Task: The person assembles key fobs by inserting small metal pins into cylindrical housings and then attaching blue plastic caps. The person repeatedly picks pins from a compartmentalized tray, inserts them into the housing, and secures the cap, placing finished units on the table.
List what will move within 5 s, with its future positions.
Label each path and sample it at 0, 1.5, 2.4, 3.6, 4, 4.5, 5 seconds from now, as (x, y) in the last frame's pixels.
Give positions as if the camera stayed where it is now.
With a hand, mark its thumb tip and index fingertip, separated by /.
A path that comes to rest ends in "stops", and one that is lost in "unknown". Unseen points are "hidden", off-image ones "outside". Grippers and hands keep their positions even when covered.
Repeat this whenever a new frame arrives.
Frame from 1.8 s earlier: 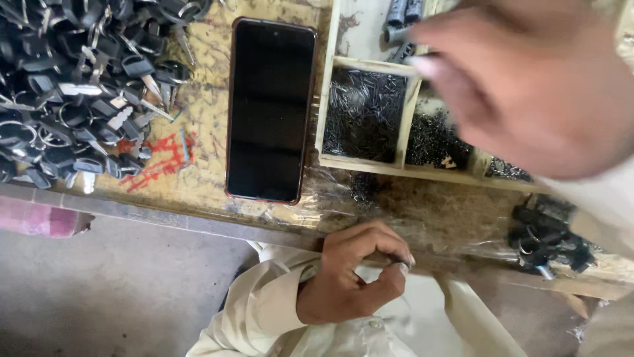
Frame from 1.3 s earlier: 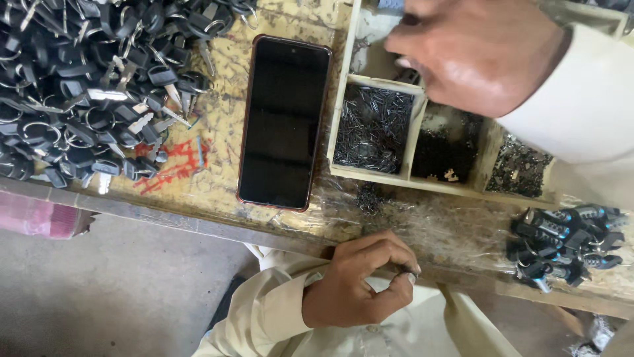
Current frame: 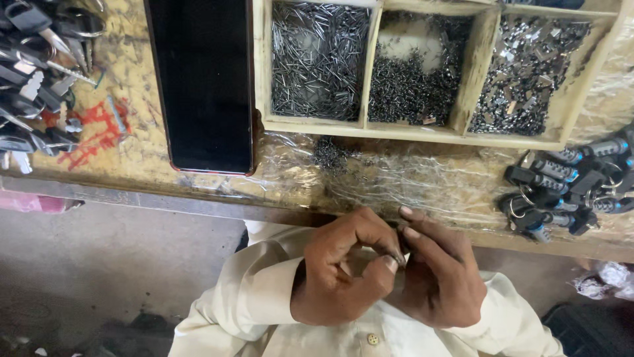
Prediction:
small metal lock insert: (396, 258) (390, 273) hidden hidden hidden hidden hidden
grey cylindrical lock housing: (402, 238) (402, 281) hidden (417, 242) (394, 229) (406, 258) (417, 284)
blue plastic cap: hidden hidden hidden (533, 164) (430, 242) (391, 252) (392, 247)
left hand: (384, 260)/(386, 254) (385, 284)/(372, 275) (423, 301)/(429, 258) (398, 263)/(397, 257) (389, 242)/(393, 233) (367, 250)/(382, 222) (399, 301)/(408, 282)
right hand: (388, 262)/(418, 229) (418, 281)/(405, 251) (426, 248)/(443, 238) (535, 169)/(512, 153) (437, 247)/(441, 221) (396, 270)/(409, 254) (430, 298)/(444, 289)

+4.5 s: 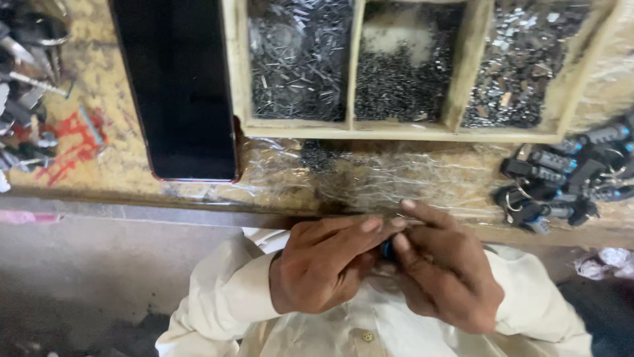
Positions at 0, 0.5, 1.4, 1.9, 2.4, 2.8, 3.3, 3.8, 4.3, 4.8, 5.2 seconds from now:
grey cylindrical lock housing: (401, 255) (411, 280) (379, 236) hidden hidden hidden hidden hidden hidden hidden hidden
blue plastic cap: (387, 249) (388, 244) (389, 236) (400, 245) hidden hidden hidden hidden hidden hidden hidden
black keys on a ring with a blue-capped cylinder: (612, 136) (612, 136) (469, 200) (431, 229) hidden hidden hidden hidden hidden hidden hidden
small flat metal lock insert: hidden hidden hidden hidden hidden hidden (552, 72) (548, 85) (420, 316) (370, 265) (377, 272)
left hand: (364, 248)/(377, 220) (398, 297)/(406, 277) (388, 242)/(390, 217) (386, 267)/(394, 228) (406, 283)/(380, 182) (396, 275)/(389, 205) (404, 271)/(395, 220) (408, 268)/(402, 222) (414, 307)/(417, 297) (363, 276)/(362, 269) (371, 279)/(360, 267)
right hand: (393, 267)/(405, 251) (428, 294)/(442, 286) (470, 217)/(433, 201) (421, 281)/(439, 241) (533, 152)/(524, 91) (531, 127)/(518, 96) (554, 107)/(559, 87) (566, 98)/(583, 95) (416, 301)/(428, 307) (418, 218)/(417, 182) (436, 196)/(446, 190)

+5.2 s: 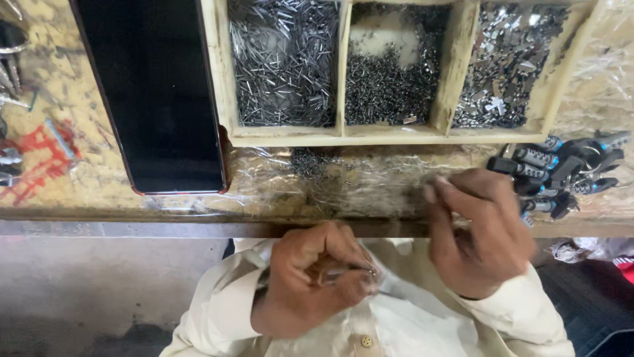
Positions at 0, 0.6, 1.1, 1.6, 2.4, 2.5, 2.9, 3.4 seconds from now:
small flat metal lock insert: (369, 272) (337, 248) (389, 249) (400, 253) (377, 233) (384, 231) (357, 227) (386, 233)
left hand: (363, 280)/(352, 268) (344, 255)/(353, 243) (384, 259)/(379, 249) (391, 261)/(388, 253) (379, 238)/(370, 225) (384, 238)/(375, 226) (364, 237)/(361, 229) (381, 238)/(380, 234)
right hand: (422, 193)/(432, 187) (422, 197)/(424, 186) (410, 256)/(413, 246) (418, 255)/(416, 246) (386, 120)/(344, 95) (373, 118)/(347, 93) (369, 154)/(373, 145) (402, 236)/(410, 236)

